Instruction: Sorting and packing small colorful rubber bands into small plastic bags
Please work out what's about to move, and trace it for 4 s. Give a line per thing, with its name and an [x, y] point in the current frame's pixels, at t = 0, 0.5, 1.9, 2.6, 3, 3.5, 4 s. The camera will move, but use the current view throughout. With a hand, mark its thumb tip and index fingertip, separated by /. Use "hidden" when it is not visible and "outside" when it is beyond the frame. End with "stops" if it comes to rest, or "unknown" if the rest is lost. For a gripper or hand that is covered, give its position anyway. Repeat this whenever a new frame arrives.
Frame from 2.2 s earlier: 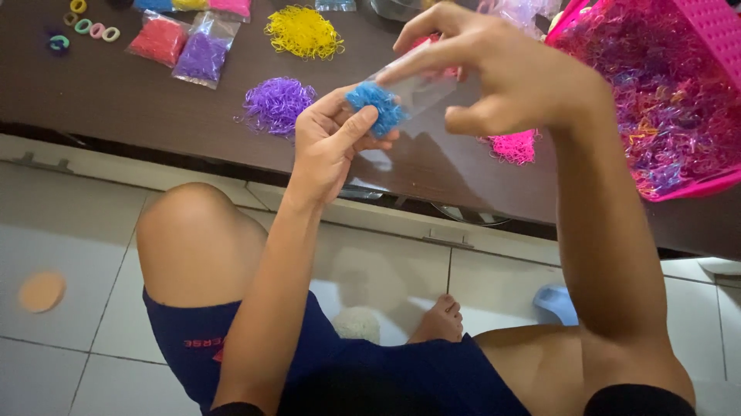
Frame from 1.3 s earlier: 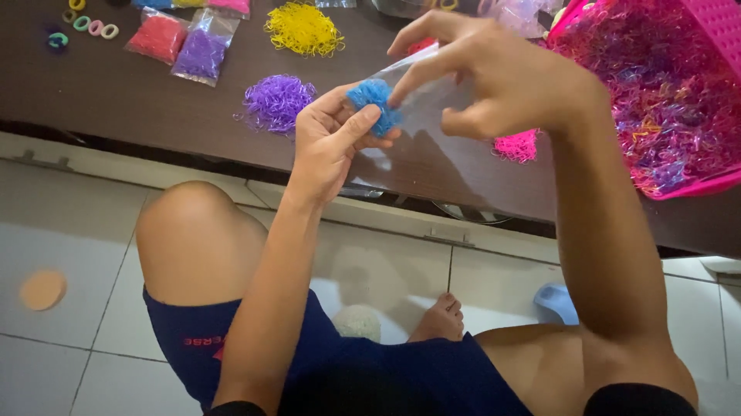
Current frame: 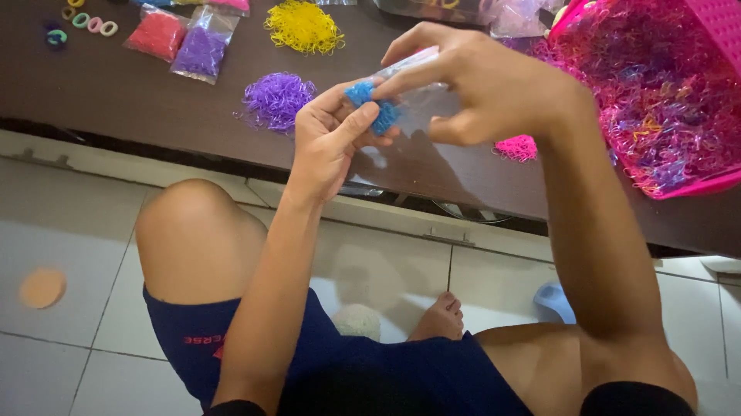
small clear bag of blue rubber bands: [387, 98] [392, 99] [260, 41] [274, 48] [305, 55] [367, 72] [390, 88]
pinch of loose blue rubber bands: hidden hidden [359, 118] [357, 118] [366, 88] [394, 37] [387, 52]
left hand: [372, 113]/[379, 84] [372, 113]/[378, 89] [248, 61]/[242, 28] [262, 66]/[262, 40] [297, 76]/[291, 46] [354, 98]/[348, 61] [383, 120]/[378, 85]
right hand: [448, 120]/[380, 92] [453, 112]/[383, 85] [398, 98]/[374, 71] [367, 109]/[370, 106] [376, 84]/[377, 78] [406, 40]/[404, 32] [421, 36]/[404, 53]

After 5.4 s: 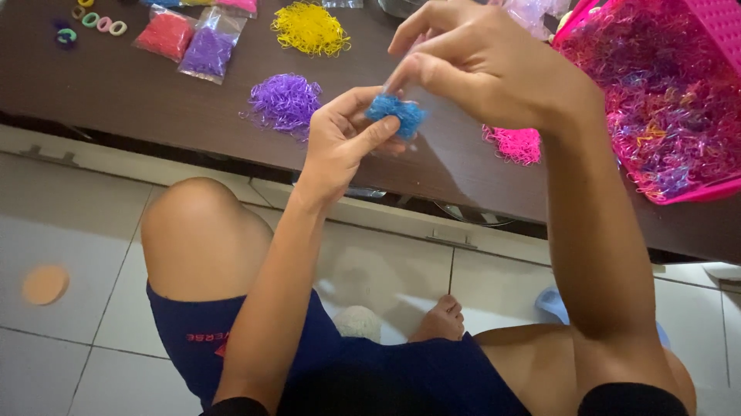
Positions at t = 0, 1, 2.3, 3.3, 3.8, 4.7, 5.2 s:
small clear bag of blue rubber bands: [402, 102] [402, 104] [394, 103] [246, 37] [262, 41] [390, 87] [392, 93]
pinch of loose blue rubber bands: [360, 122] [360, 122] [360, 122] [360, 122] [361, 121] [409, 88] hidden
left hand: [395, 126]/[397, 93] [397, 126]/[397, 95] [393, 124]/[396, 101] [251, 60]/[244, 41] [269, 64]/[263, 47] [381, 120]/[377, 89] [386, 123]/[384, 95]
right hand: [421, 65]/[401, 86] [409, 92]/[404, 103] [409, 114]/[402, 107] [373, 130]/[363, 114] [378, 120]/[381, 113] [430, 65]/[422, 56] [453, 113]/[402, 99]

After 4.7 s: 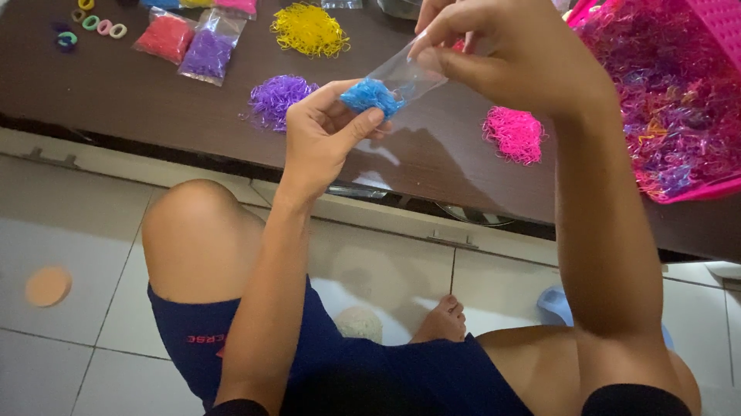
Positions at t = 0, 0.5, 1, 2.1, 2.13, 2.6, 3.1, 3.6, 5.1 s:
small clear bag of blue rubber bands: [389, 87] [391, 93] [394, 94] [391, 99] [391, 99] [396, 98] [292, 45] [244, 37] [382, 91]
left hand: [380, 120]/[376, 88] [385, 123]/[383, 95] [386, 124]/[385, 98] [383, 123]/[385, 98] [383, 124]/[385, 98] [385, 123]/[387, 99] [296, 67]/[293, 52] [247, 57]/[240, 41] [375, 116]/[375, 88]
right hand: [428, 64]/[421, 55] [453, 112]/[401, 99] [455, 108]/[411, 95] [446, 115]/[386, 92] [450, 113]/[387, 87] [444, 118]/[387, 92] [429, 60]/[412, 47] [363, 131]/[362, 120] [398, 88]/[380, 90]

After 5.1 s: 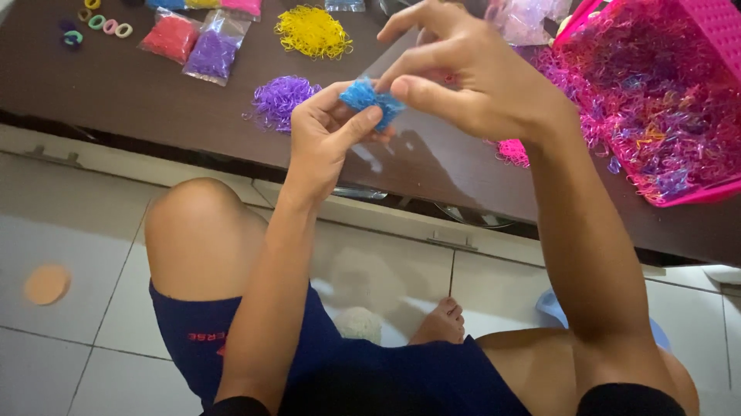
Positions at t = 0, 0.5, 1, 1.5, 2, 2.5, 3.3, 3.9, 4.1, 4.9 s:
small clear bag of blue rubber bands: [386, 90] [390, 92] [389, 98] [396, 100] [397, 103] [390, 108] [395, 106] [395, 105] [395, 105] [393, 114]
left hand: [378, 115]/[378, 88] [384, 118]/[384, 90] [384, 120]/[386, 94] [392, 131]/[392, 97] [395, 132]/[396, 100] [394, 133]/[396, 102] [397, 137]/[397, 102] [397, 135]/[397, 104] [396, 135]/[396, 106] [402, 139]/[401, 108]
right hand: [402, 87]/[384, 89] [423, 79]/[403, 80] [401, 97]/[377, 94] [419, 80]/[403, 91] [418, 89]/[409, 97] [394, 112]/[396, 113] [406, 93]/[401, 114] [402, 96]/[400, 103] [407, 87]/[403, 105] [392, 116]/[402, 114]

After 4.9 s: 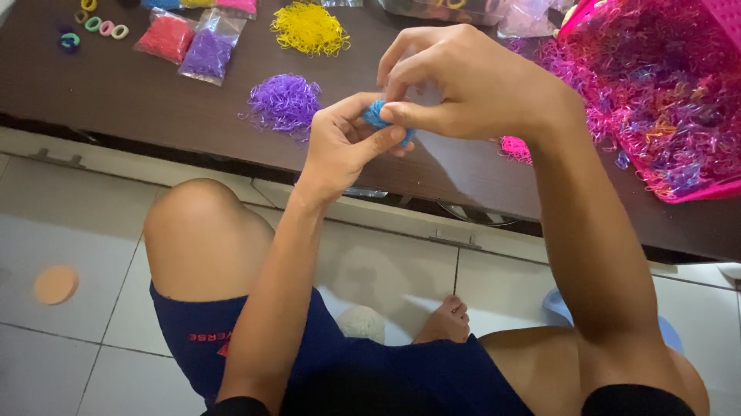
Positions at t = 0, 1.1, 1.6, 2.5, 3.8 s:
small clear bag of blue rubber bands: [393, 110] [395, 109] [390, 96] [325, 63] [372, 76]
left hand: [403, 136]/[401, 104] [411, 147]/[405, 107] [404, 135]/[399, 97] [327, 79]/[331, 62] [349, 89]/[315, 66]
right hand: [391, 112]/[402, 110] [398, 104]/[402, 112] [405, 81]/[411, 89] [368, 83]/[363, 40] [390, 65]/[383, 61]

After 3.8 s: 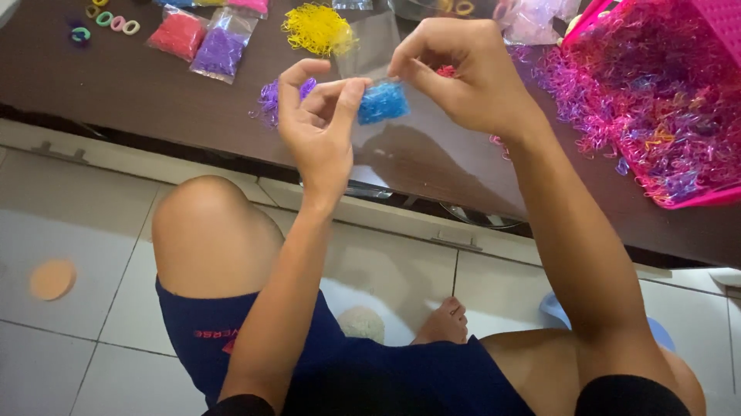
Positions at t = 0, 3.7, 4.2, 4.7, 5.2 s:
small clear bag of blue rubber bands: [374, 81] [357, 23] stops
empty small clear plastic bag: hidden hidden hidden [673, 70] [585, 108]
left hand: [358, 91]/[325, 68] [1, 10]/[5, 11] unknown

